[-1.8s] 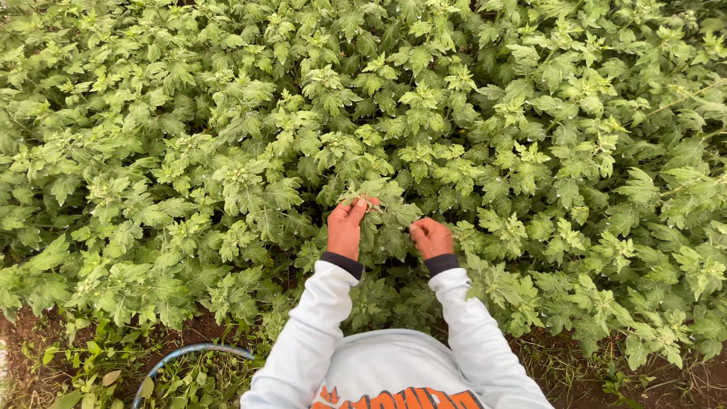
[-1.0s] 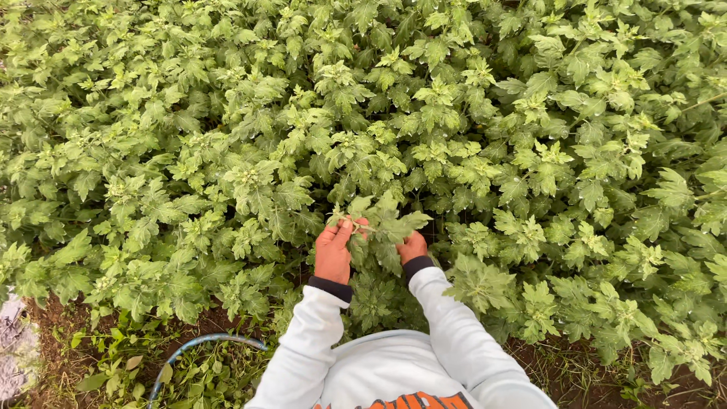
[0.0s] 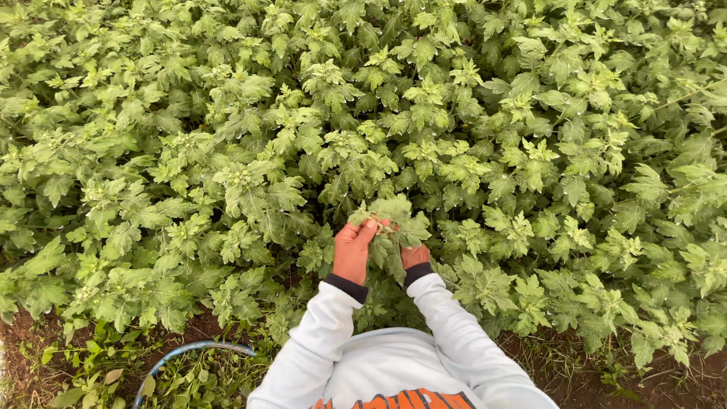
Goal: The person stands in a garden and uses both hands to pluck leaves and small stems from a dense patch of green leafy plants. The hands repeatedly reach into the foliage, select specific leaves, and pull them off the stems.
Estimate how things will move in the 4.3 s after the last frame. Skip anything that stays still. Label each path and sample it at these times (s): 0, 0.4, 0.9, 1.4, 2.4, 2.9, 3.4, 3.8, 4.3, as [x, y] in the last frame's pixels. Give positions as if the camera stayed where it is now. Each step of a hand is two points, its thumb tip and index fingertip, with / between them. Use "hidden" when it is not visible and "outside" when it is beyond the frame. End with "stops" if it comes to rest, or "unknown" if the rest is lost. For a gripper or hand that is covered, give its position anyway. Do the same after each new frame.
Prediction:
leafy plant stem: [390, 224] [374, 218] [363, 234] [361, 245] [353, 251] [351, 252] [353, 247] [372, 251] [365, 235]
left hand: [373, 221]/[379, 221] [350, 213]/[356, 212] [336, 228]/[341, 231] [333, 240]/[341, 241] [322, 249]/[330, 249] [323, 248]/[331, 246] [319, 246]/[327, 243] [348, 250]/[350, 249] [343, 237]/[347, 234]
right hand: [404, 248]/[406, 247] [399, 241]/[402, 241] [394, 257]/[395, 246] [390, 244]/[394, 246] [392, 254]/[396, 248] [381, 250]/[378, 242] [385, 253]/[388, 251] [405, 261]/[411, 265] [392, 266]/[393, 267]

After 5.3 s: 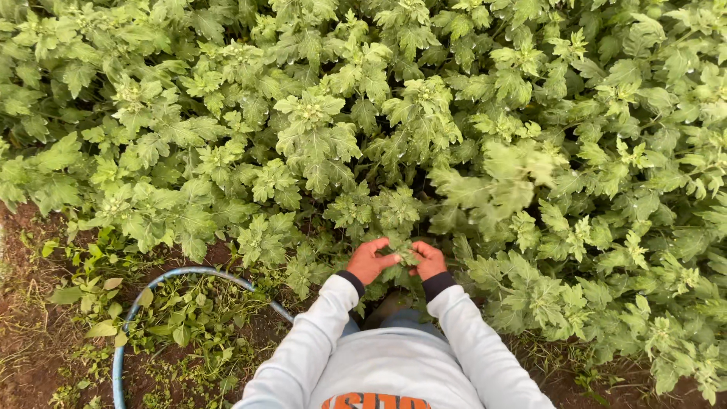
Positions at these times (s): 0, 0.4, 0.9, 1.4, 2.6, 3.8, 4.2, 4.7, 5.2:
left hand: [400, 257]/[390, 241] [390, 251]/[391, 242] [394, 259]/[392, 246] [392, 258]/[393, 249] [387, 249]/[393, 238] [386, 167]/[380, 179] [388, 173]/[383, 182] [389, 169]/[387, 175] [400, 164]/[401, 167]
right hand: [409, 252]/[407, 253] [408, 257]/[407, 252] [409, 259]/[406, 251] [408, 256]/[409, 248] [411, 253]/[409, 256] [408, 169]/[405, 170] [407, 161]/[404, 170] [401, 164]/[402, 156] [395, 167]/[409, 170]

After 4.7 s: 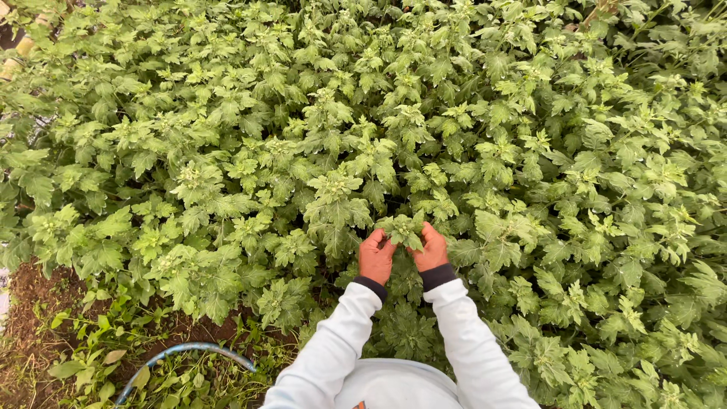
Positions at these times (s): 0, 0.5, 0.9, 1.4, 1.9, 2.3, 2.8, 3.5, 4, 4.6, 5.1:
leafy plant stem: [402, 228] [406, 222] [407, 228] [401, 231] [406, 240] [407, 242] [410, 239] stops
left hand: [397, 237]/[396, 243] [407, 231]/[408, 234] [406, 236]/[408, 233] [398, 240]/[399, 231] [404, 250]/[404, 247] [406, 247]/[406, 247] [418, 244]/[413, 250] [421, 249]/[414, 254] [409, 243]/[410, 242] [407, 244]/[408, 242] [412, 240]/[409, 248]
right hand: [408, 233]/[408, 227] [403, 235]/[415, 237] [412, 239]/[413, 241] [423, 233]/[427, 224] [419, 244]/[420, 247] [430, 237]/[429, 241] [423, 250]/[431, 252] [429, 252]/[437, 257] [427, 246]/[425, 233] [423, 244]/[423, 242] [422, 247]/[423, 247]

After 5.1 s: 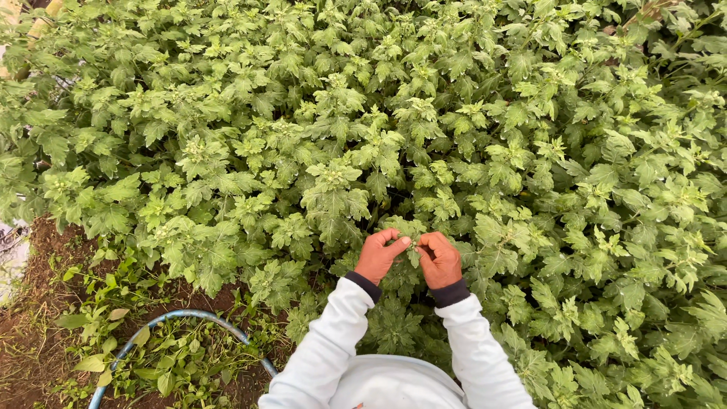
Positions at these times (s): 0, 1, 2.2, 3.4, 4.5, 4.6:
leafy plant stem: [409, 239] [407, 237] [414, 227] [380, 236] [372, 248] [372, 248]
left hand: [408, 238]/[404, 246] [406, 246]/[403, 245] [414, 237]/[416, 231] [373, 246]/[371, 246] [361, 263]/[359, 257] [358, 264]/[356, 257]
right hand: [417, 246]/[418, 246] [412, 243]/[414, 244] [427, 235]/[429, 232] [396, 255]/[395, 253] [381, 255]/[386, 267] [383, 257]/[387, 266]

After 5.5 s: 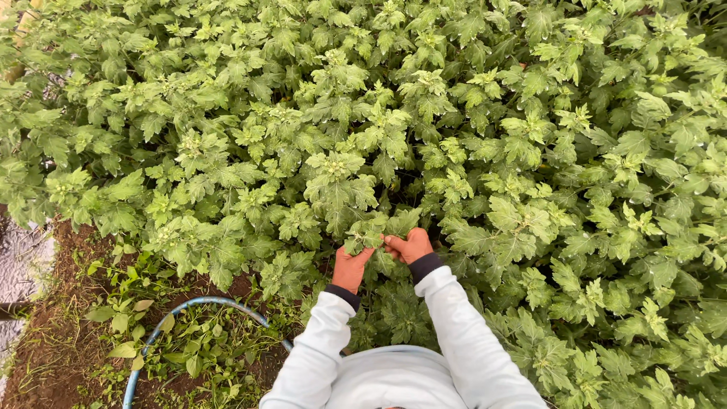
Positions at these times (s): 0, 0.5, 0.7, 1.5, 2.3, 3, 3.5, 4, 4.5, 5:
leafy plant stem: [376, 234] [375, 236] [372, 241] [365, 240] [375, 240] [368, 251] [378, 230] [412, 192] stops
leafy plant stem: hidden hidden hidden hidden hidden hidden hidden hidden [519, 189] [507, 165]
left hand: [372, 250]/[368, 245] [367, 258]/[364, 249] [370, 259]/[367, 252] [363, 253]/[355, 245] [362, 261]/[362, 253] [357, 269]/[357, 267] [364, 241]/[363, 232] [400, 249]/[407, 267] [439, 262]/[441, 269] [447, 235]/[449, 240]
right hand: [385, 239]/[389, 252] [398, 242]/[399, 244] [390, 239]/[395, 249] [390, 240]/[393, 238] [395, 246]/[398, 235] [390, 242]/[393, 244] [423, 236]/[426, 240] [522, 236]/[522, 234] [556, 200]/[553, 195] [495, 176]/[515, 180]

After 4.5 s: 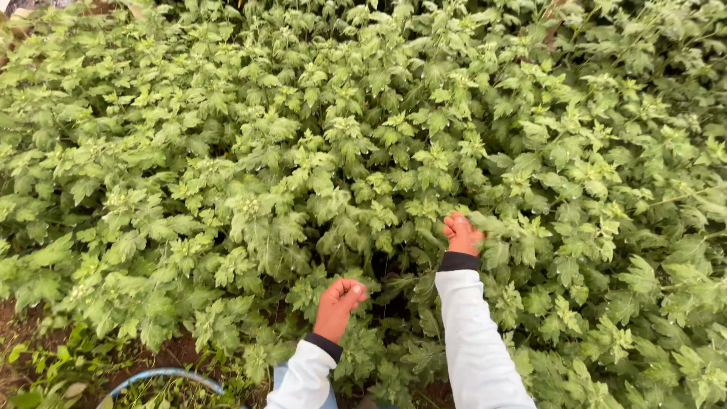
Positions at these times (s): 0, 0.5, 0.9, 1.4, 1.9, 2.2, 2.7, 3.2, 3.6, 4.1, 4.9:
leafy plant stem: [429, 212] [428, 195] [410, 198] [408, 194] [408, 197] [406, 200] [403, 202] [403, 201] [405, 209] [403, 203] [399, 205]
left hand: [358, 287]/[362, 293] [369, 262]/[371, 266] [397, 221]/[396, 215] [402, 204]/[400, 208] [402, 209]/[401, 210] [404, 211]/[401, 206] [397, 215]/[395, 214] [401, 214]/[401, 208] [397, 220]/[399, 215] stops
right hand: [458, 218]/[459, 215] [420, 206]/[438, 208] [409, 215]/[416, 221] [407, 208]/[409, 204] [408, 210]/[409, 208] [409, 213]/[409, 212] [414, 198]/[414, 197] [407, 215]/[408, 216] [415, 219]/[413, 220] [403, 213]/[405, 211] [401, 211]/[402, 207]

